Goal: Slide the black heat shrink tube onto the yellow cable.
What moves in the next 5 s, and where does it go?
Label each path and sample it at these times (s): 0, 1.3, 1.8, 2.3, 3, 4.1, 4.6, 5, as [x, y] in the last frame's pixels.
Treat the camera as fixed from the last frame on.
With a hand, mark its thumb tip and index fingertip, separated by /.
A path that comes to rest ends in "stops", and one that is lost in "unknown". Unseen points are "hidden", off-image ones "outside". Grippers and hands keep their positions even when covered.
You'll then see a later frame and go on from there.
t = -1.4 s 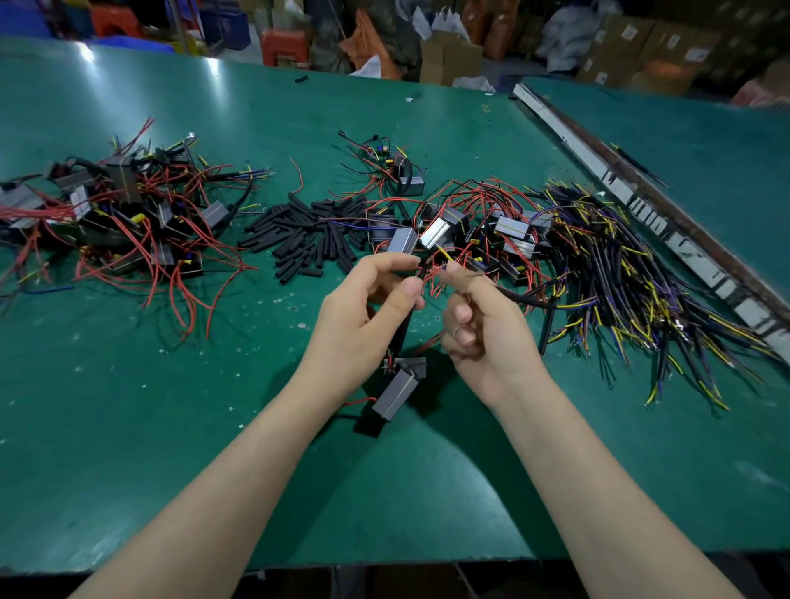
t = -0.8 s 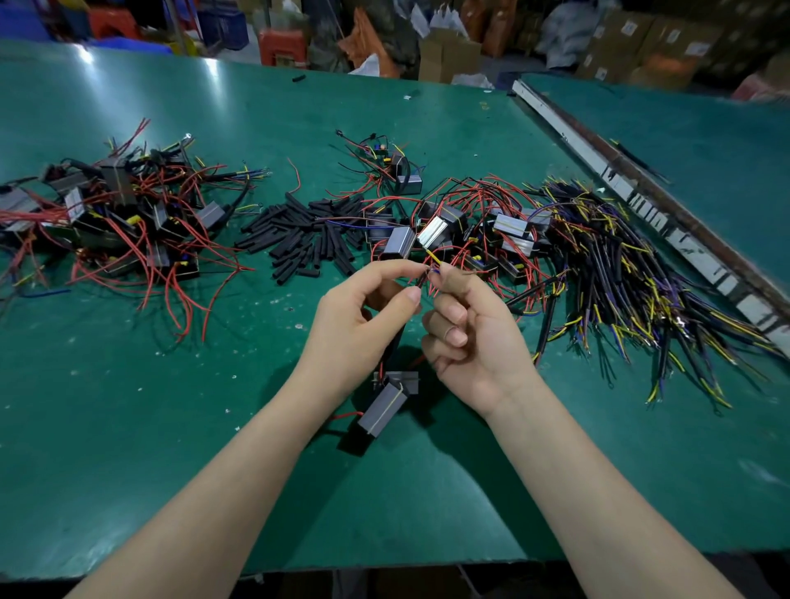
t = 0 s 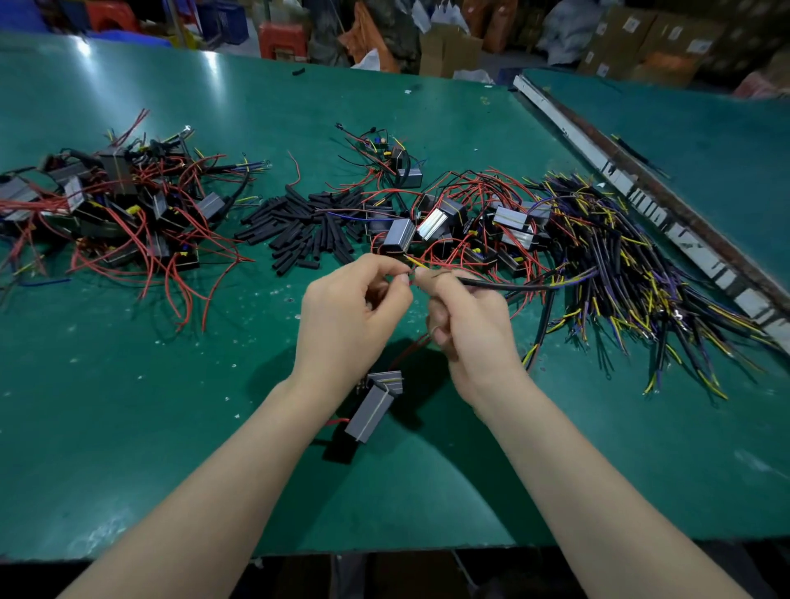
pair of grey modules with red and black wires: [373, 405] [341, 388] [345, 394] [350, 392] [345, 395] [347, 399] [345, 403] [337, 412]
black cable with yellow and purple wires: [504, 285] [467, 250] [508, 276] [516, 281] [474, 244] [483, 252] [483, 266] [490, 244]
left hand: [401, 277]/[408, 274] [408, 262]/[422, 290] [401, 271]/[398, 290] [402, 276]/[409, 283] [406, 287]/[415, 288] [412, 288]/[416, 290] [407, 281]/[400, 284] [411, 300]/[411, 301]
right hand: [420, 274]/[431, 291] [421, 273]/[425, 289] [415, 277]/[424, 291] [412, 272]/[424, 290] [413, 277]/[430, 293] [429, 274]/[429, 281] [419, 278]/[424, 285] [417, 291]/[423, 295]

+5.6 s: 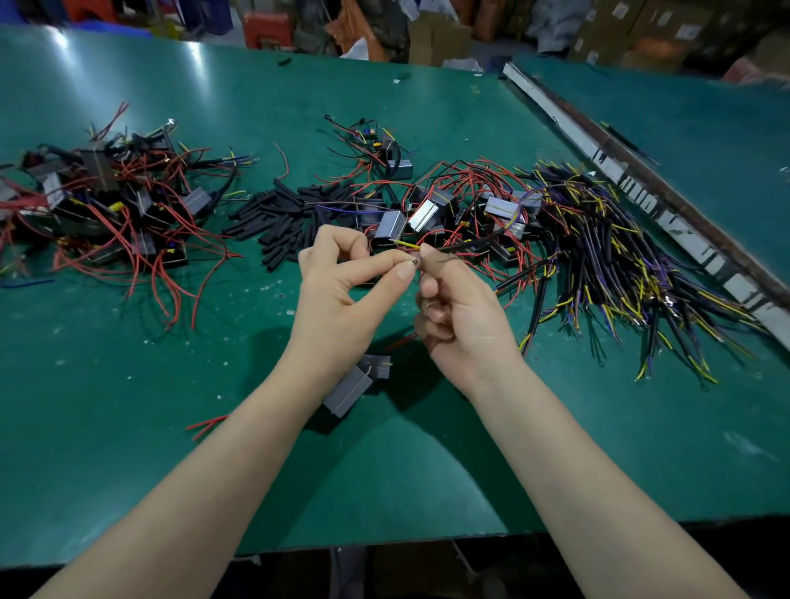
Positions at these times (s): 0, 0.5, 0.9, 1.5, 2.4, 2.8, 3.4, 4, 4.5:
pair of grey modules with red and black wires: [353, 384] [358, 385] [365, 396] [376, 412] [357, 396] [338, 385] [346, 379] [342, 367] [336, 379]
black cable with yellow and purple wires: [475, 245] [486, 239] [491, 223] [460, 201] [490, 230] [506, 231] [522, 229] [535, 228] [523, 241]
left hand: [409, 262]/[416, 241] [391, 253]/[390, 253] [397, 260]/[396, 267] [398, 283]/[391, 290] [405, 268]/[417, 263] [396, 263]/[404, 259] [406, 293]/[405, 294] [412, 285]/[409, 278] [429, 271]/[422, 272]
right hand: [417, 252]/[425, 263] [404, 264]/[414, 286] [411, 260]/[412, 278] [403, 275]/[404, 289] [434, 248]/[432, 232] [423, 252]/[429, 244] [438, 247]/[448, 240] [443, 252]/[454, 240] [465, 232]/[441, 244]

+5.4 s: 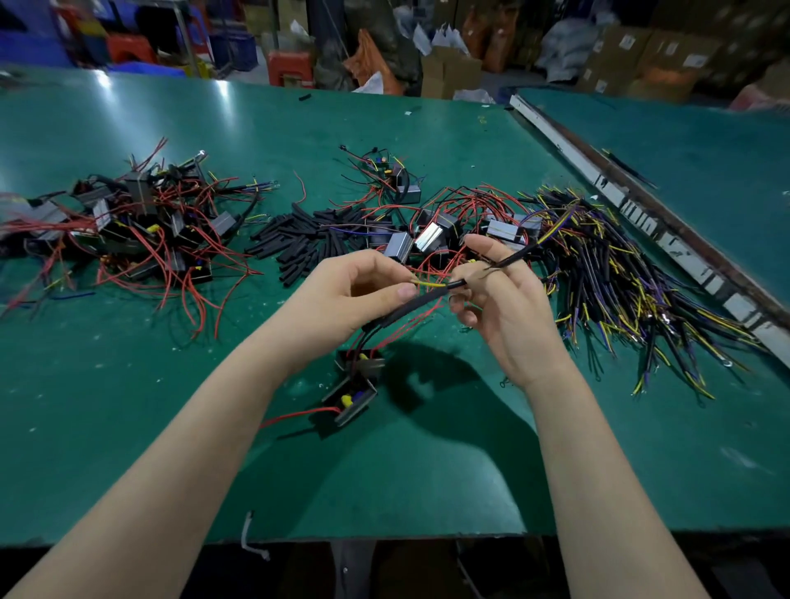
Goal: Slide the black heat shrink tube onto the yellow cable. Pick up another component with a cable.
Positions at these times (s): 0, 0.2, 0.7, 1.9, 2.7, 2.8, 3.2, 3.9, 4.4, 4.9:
pair of grey modules with red and black wires: [354, 380] [328, 359] [321, 368] [324, 363] [299, 363] [303, 364] [303, 363] [317, 368] [175, 224] [223, 228]
black cable with yellow and purple wires: [518, 254] [518, 253] [498, 234] [503, 236] [496, 244] [497, 245] [498, 248] [445, 196] [172, 21] hidden
left hand: [415, 291]/[415, 286] [425, 299]/[420, 283] [399, 291]/[402, 286] [403, 296]/[408, 289] [390, 290]/[399, 313] [394, 291]/[401, 313] [379, 268]/[390, 289] [362, 277]/[361, 301] [161, 112]/[172, 137] [223, 199]/[202, 176]
right hand: [465, 277]/[460, 245] [467, 274]/[467, 239] [429, 278]/[453, 247] [438, 266]/[443, 256] [441, 263]/[452, 261] [442, 262]/[455, 261] [444, 263]/[452, 265] [437, 261]/[417, 261] [299, 281]/[287, 275] [305, 296]/[297, 275]

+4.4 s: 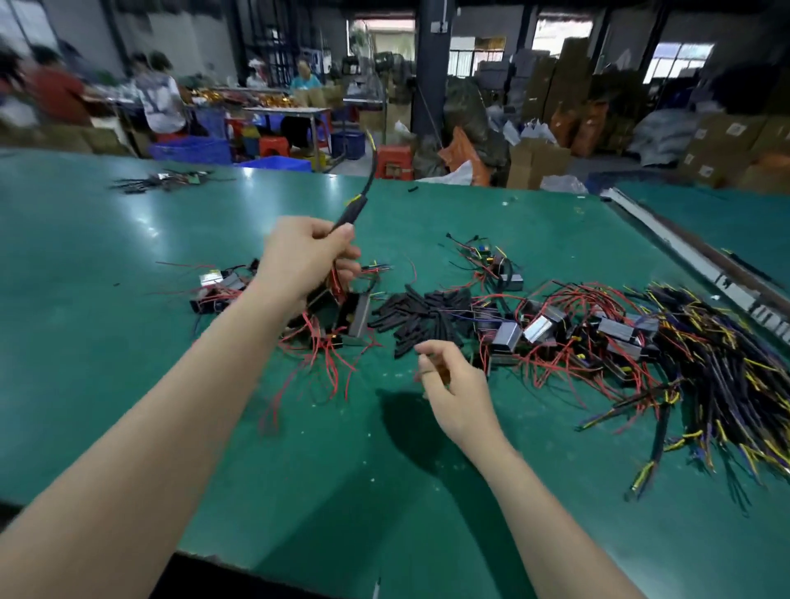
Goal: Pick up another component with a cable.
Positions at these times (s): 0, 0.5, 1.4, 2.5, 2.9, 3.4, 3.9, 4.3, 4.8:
pair of grey modules with red and black wires: [342, 309] [355, 304] [362, 298] stops
grey module pair with red leads: [506, 336] [506, 336] [507, 335] [507, 320] [512, 350] [515, 396] [494, 337] [538, 326] [547, 376]
pair of grey modules with red and black wires: [539, 327] [539, 327] [539, 327] [547, 331] [555, 319] [554, 318] [573, 343] [615, 346] [656, 304]
left hand: [348, 228]/[353, 247] [361, 282]/[345, 262] [512, 351]/[524, 344] [519, 314]/[498, 306] [503, 359]/[532, 350] [523, 416]/[523, 401] [509, 354]/[511, 324] [556, 322]/[558, 324] [565, 340]/[570, 329]
right hand: [421, 361]/[414, 355] [422, 373]/[416, 353] [536, 365]/[529, 360] [566, 338]/[562, 330] [569, 334]/[548, 347] [577, 332]/[576, 319] [577, 322]/[566, 308] [607, 270]/[599, 267] [685, 202]/[673, 200]

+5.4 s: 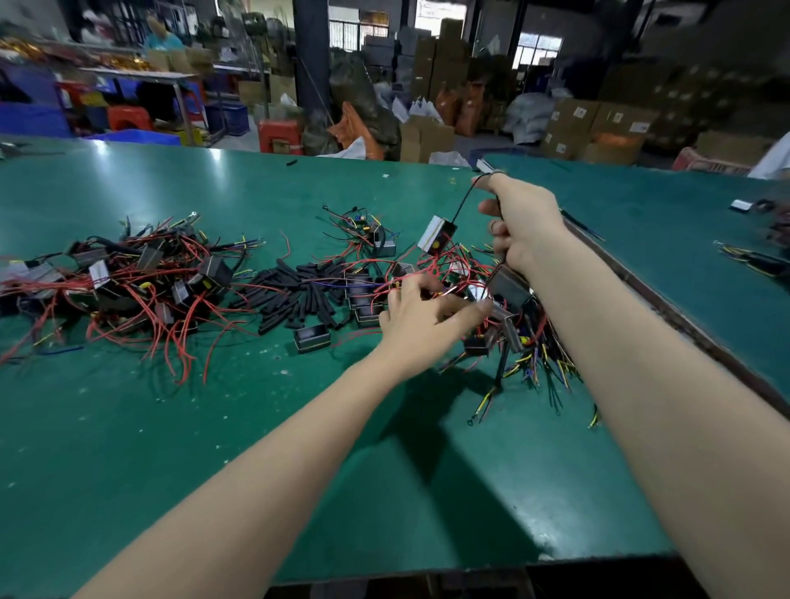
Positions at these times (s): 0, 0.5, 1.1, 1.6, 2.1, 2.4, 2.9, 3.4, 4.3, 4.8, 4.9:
pair of grey modules with red and black wires: [457, 241] [439, 264] [414, 212] [390, 238] [323, 333] [308, 332] [322, 369] [342, 365] [342, 401] [336, 385] [330, 378]
left hand: [493, 307]/[476, 316] [419, 222]/[433, 245] [407, 150]/[412, 155] [390, 156]/[407, 156] [337, 356]/[331, 295] [328, 342]/[311, 307] [283, 300]/[316, 299] [345, 325]/[339, 323] [339, 336]/[324, 346] [319, 315]/[316, 314] [309, 310]/[307, 309]
right hand: [479, 186]/[478, 189] [475, 254]/[483, 265] [493, 275]/[487, 264] [412, 216]/[410, 213] [418, 329]/[409, 315] [403, 349]/[405, 304] [362, 313]/[357, 296] [351, 299]/[339, 307] [358, 329]/[367, 316] [330, 299]/[321, 298] [324, 295]/[321, 292]

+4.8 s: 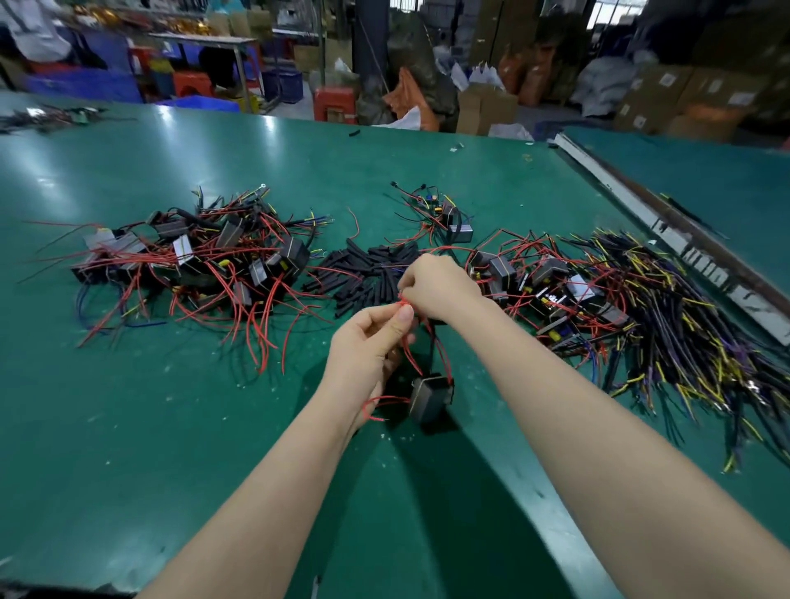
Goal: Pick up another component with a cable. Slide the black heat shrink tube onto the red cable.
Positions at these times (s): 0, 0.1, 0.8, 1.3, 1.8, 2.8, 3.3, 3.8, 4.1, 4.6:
pair of grey modules with red and black wires: [427, 393] [421, 384] [424, 389] [425, 394] [424, 398] [423, 414] stops
black heat shrink tube: hidden hidden [423, 234] [469, 257] [457, 276] [452, 286] [441, 291] [443, 288] [439, 290] [429, 299]
left hand: [408, 311]/[404, 309] [396, 304]/[395, 304] [414, 308]/[413, 304] [416, 314]/[427, 317] [412, 314]/[407, 324] [428, 326]/[438, 330] [423, 327]/[431, 331] [429, 334]/[407, 325] [435, 340]/[411, 330] [434, 341]/[412, 326]
right hand: [411, 291]/[399, 288] [403, 285]/[398, 280] [431, 251]/[425, 226] [455, 279]/[472, 237] [434, 294]/[433, 291] [446, 284]/[457, 262] [436, 294]/[446, 267] [429, 292]/[452, 270] [425, 298]/[447, 270] [416, 311]/[428, 274]

